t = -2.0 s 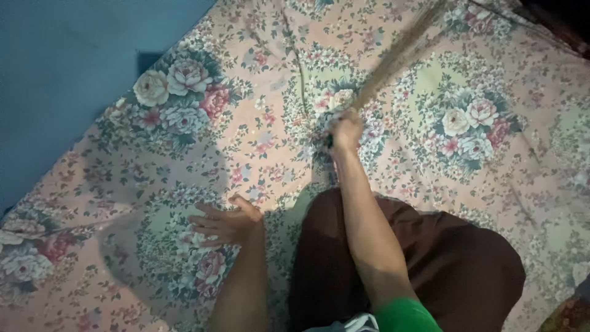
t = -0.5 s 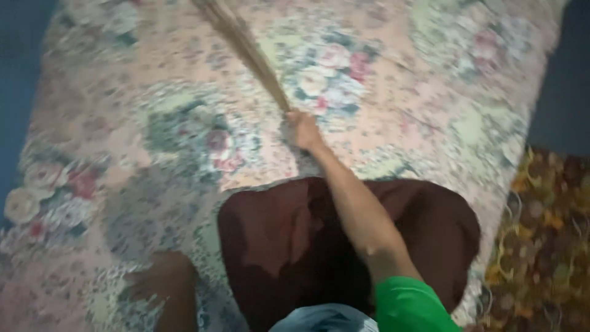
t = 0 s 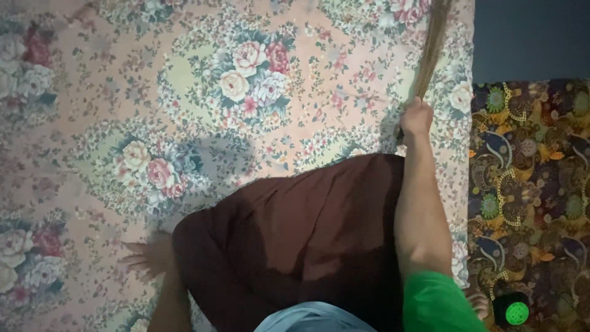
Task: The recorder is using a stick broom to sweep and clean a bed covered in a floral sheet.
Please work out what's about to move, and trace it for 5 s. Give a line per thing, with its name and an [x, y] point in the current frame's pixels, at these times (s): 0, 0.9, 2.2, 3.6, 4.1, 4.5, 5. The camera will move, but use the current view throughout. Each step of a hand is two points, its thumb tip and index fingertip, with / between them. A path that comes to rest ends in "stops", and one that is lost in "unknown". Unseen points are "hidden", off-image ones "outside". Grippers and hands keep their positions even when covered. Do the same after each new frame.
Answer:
brown stick broom: [429, 57] [418, 56] [108, 114] [235, 57] [77, 145] [145, 96] [75, 169]
left hand: [137, 230]/[113, 252] [156, 234]/[121, 250] [112, 262]/[79, 275] stops
right hand: [416, 97]/[405, 107] [387, 102]/[380, 101] [136, 158]/[140, 167] [237, 110]/[233, 120] [129, 173]/[138, 175] [158, 144]/[159, 152] [121, 193]/[134, 195]

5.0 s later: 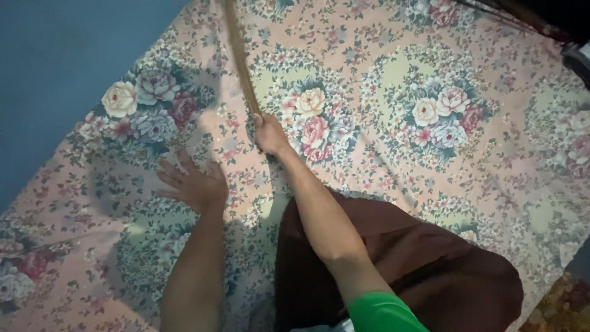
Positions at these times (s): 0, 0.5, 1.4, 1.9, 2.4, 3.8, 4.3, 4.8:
brown stick broom: [242, 66] [382, 78] [384, 100] [311, 84] [356, 72] [500, 145] [491, 166] [511, 184]
right hand: [256, 113]/[257, 122] [322, 119]/[330, 120] [341, 138]/[332, 144] [317, 131]/[309, 135] [333, 109]/[328, 105] [463, 186]/[454, 190] [462, 210]/[454, 213] [485, 213]/[478, 211]

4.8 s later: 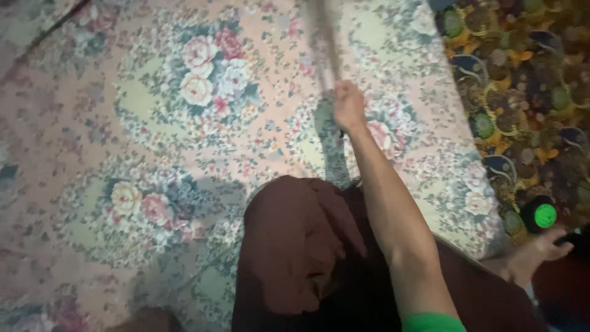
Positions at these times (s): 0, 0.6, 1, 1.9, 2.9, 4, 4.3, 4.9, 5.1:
brown stick broom: [328, 44] [316, 56] [329, 65] [359, 84] [291, 137] [269, 159] [202, 187] [379, 85] [252, 123]
left hand: [194, 301]/[162, 296] [197, 246]/[168, 234] [159, 298]/[145, 291] [295, 294]/[293, 275] [279, 193]/[255, 173] [230, 192]/[207, 181] [230, 203]/[200, 199] stops
right hand: [342, 87]/[341, 88] [326, 97]/[334, 104] [284, 98]/[289, 97] [358, 129]/[351, 130] [336, 197]/[332, 196] [310, 206]/[307, 205] [273, 218]/[275, 220] [365, 122]/[360, 123] [292, 153]/[287, 147]

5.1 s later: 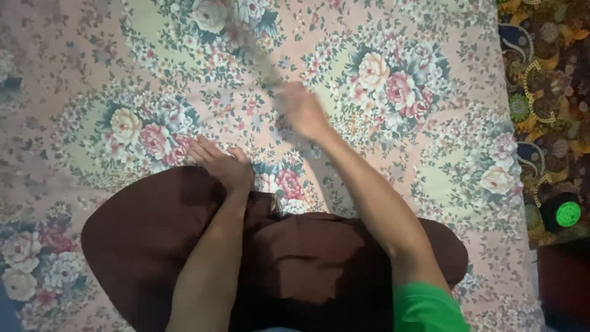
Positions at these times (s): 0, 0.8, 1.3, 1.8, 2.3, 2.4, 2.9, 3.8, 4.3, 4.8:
brown stick broom: [256, 60] [315, 52] [407, 45] [282, 72] [134, 77] [146, 59] [437, 88] [465, 126] [202, 23] [449, 100]
left hand: [229, 149]/[197, 135] [230, 150]/[197, 136] [247, 137]/[229, 115] [306, 150]/[296, 117] [208, 123]/[185, 116] [218, 120]/[189, 108] [393, 147]/[400, 117] [412, 174]/[425, 148] [235, 89]/[225, 74] [386, 146]/[408, 116]
right hand: [297, 101]/[292, 93] [330, 110]/[329, 108] [378, 107]/[373, 115] [310, 137]/[295, 136] [506, 196]/[526, 206] [506, 198]/[521, 211] [506, 197]/[520, 209] stops

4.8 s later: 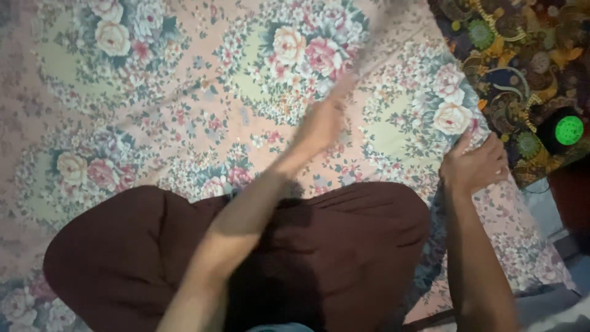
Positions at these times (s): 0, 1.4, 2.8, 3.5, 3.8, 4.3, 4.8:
brown stick broom: [371, 46] [115, 61] [321, 34] [278, 44] [287, 38] [176, 48] [354, 57]
left hand: [327, 112]/[338, 75] [178, 134]/[174, 130] [291, 115]/[286, 70] [274, 117]/[272, 91] [274, 98]/[275, 82] [213, 108]/[208, 102] [340, 126]/[334, 94]
right hand: [467, 132]/[491, 134] [468, 135]/[485, 138] [466, 130]/[489, 134] [467, 133]/[489, 136] [468, 134]/[490, 138] [467, 132]/[488, 137] [447, 126]/[461, 123]

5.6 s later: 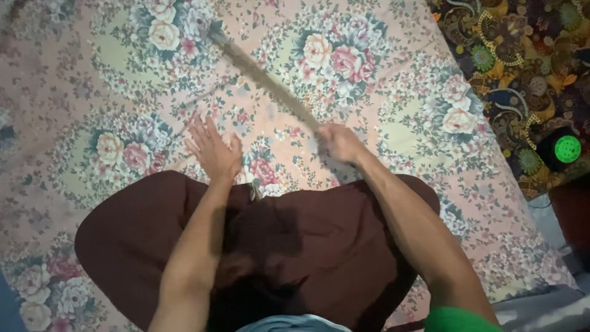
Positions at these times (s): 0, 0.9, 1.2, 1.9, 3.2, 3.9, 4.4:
brown stick broom: [263, 78] [296, 53] [382, 37] [315, 26] [263, 41] [364, 27] [277, 45]
right hand: [323, 133]/[322, 139] [325, 110]/[319, 111] [363, 67]/[353, 75] [322, 57]/[316, 60] [273, 75]/[264, 81] [346, 51]/[337, 53] [286, 76]/[278, 79]

